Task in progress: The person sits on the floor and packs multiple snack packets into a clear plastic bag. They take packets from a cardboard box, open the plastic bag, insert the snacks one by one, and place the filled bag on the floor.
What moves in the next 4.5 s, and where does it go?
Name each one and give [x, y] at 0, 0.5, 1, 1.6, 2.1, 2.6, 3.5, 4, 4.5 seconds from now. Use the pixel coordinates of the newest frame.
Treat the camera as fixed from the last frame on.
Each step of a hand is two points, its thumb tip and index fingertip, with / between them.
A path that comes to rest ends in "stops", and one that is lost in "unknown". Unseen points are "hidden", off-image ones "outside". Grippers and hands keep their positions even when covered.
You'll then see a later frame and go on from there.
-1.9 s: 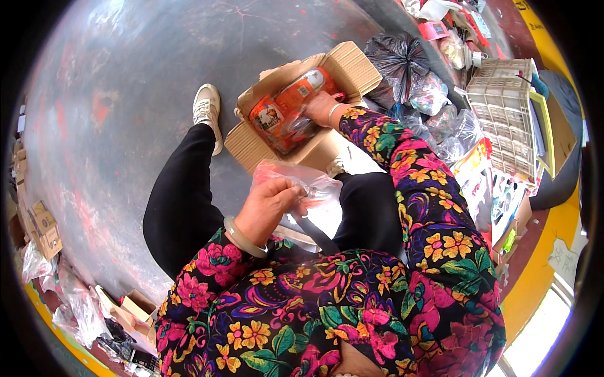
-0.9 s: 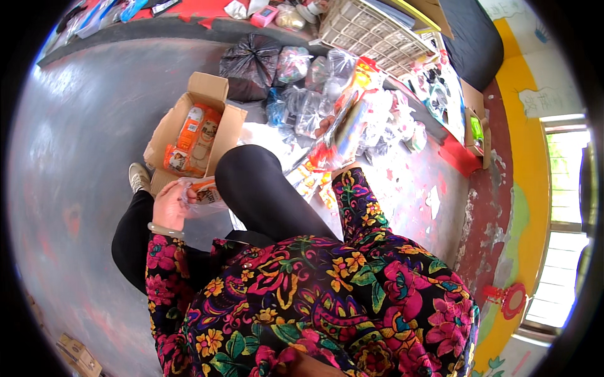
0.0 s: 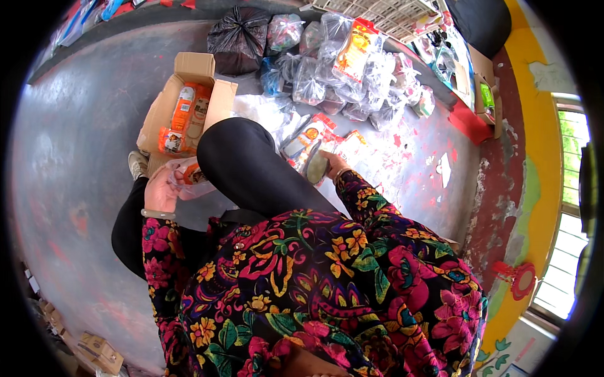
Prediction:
clear plastic bag: [189, 177] [191, 179] [184, 177] [170, 177] [170, 179] [178, 185] [189, 182] [186, 185] [179, 188]
orange-and-clear packet with white contents: [197, 121] [197, 121] [197, 121] [197, 133] [172, 109] [133, 153] [141, 148] [148, 146] [137, 157]
orange-and-white packet: hidden hidden hidden hidden hidden hidden [213, 74] [360, 178] [325, 172]
left hand: [169, 163]/[174, 162] [169, 166]/[176, 165] [174, 173]/[180, 173] [170, 174]/[177, 178] [171, 177]/[178, 179] [147, 166]/[159, 159] [141, 158]/[147, 153] [133, 160]/[139, 155] [129, 169]/[134, 163]
right hand: [323, 149]/[321, 152] [316, 131]/[316, 135] [176, 85]/[176, 85] [204, 116]/[202, 113] [183, 96]/[182, 94] [155, 123]/[152, 126] [246, 52]/[244, 52] [392, 180]/[392, 181] [344, 115]/[340, 115]

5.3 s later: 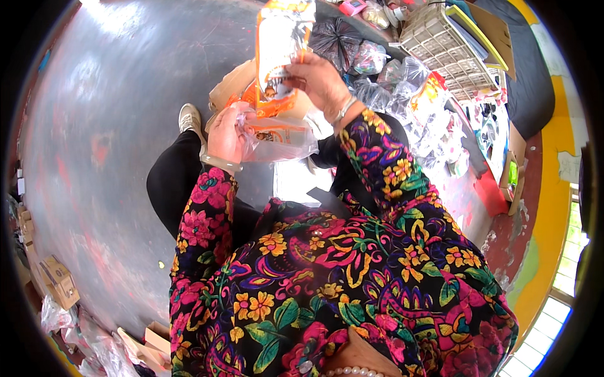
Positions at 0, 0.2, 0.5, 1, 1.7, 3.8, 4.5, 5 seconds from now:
clear plastic bag: [278, 139] [271, 146] [266, 148] [268, 141] [251, 123] [267, 144] [265, 160] [266, 155]
orange-and-clear packet with white contents: [281, 52] [257, 95] [252, 113] [263, 131] [253, 115] [269, 142] [263, 159] [265, 154]
small orange packet with round logo: [251, 123] [251, 123] [251, 123] [251, 123] [251, 123] [251, 123] [253, 138] [265, 104]
left hand: [234, 107]/[246, 106] [228, 107]/[238, 104] [216, 105]/[230, 104] [237, 103]/[247, 103] [192, 105]/[203, 101] [255, 183]/[251, 184] [266, 199]/[263, 199] [260, 184]/[257, 182]
right hand: [287, 68]/[286, 65] [272, 113]/[270, 108] [278, 127]/[271, 123] [277, 139]/[271, 137] [296, 112]/[309, 111] [267, 107]/[264, 106] [267, 142]/[270, 138] [276, 102]/[271, 100]

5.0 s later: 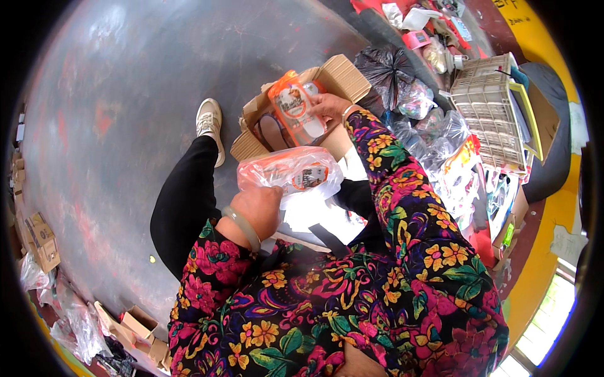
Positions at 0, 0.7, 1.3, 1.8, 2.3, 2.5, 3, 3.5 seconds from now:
clear plastic bag: [289, 172] [311, 164] [311, 165] [311, 163] [311, 166] [310, 167] [302, 166] [301, 164]
small orange packet with round logo: [296, 109] [294, 111] [313, 94] [310, 91] [279, 103] [277, 107] [284, 110] [283, 111]
light blue insole: hidden [289, 149] [279, 117] [275, 120] [276, 149] [272, 151] [278, 140] [285, 135]
left hand: [275, 201]/[272, 198] [272, 115]/[284, 110] [269, 119]/[275, 111] [268, 119]/[273, 114] [266, 120]/[273, 112] [264, 120]/[273, 111] [267, 119]/[276, 114] [272, 120]/[277, 115]
right hand: [309, 113]/[303, 107] [310, 111]/[297, 107] [321, 102]/[307, 103] [327, 90]/[308, 100] [296, 106]/[306, 98] [291, 115]/[298, 108] [305, 104]/[299, 104] [297, 110]/[292, 111]

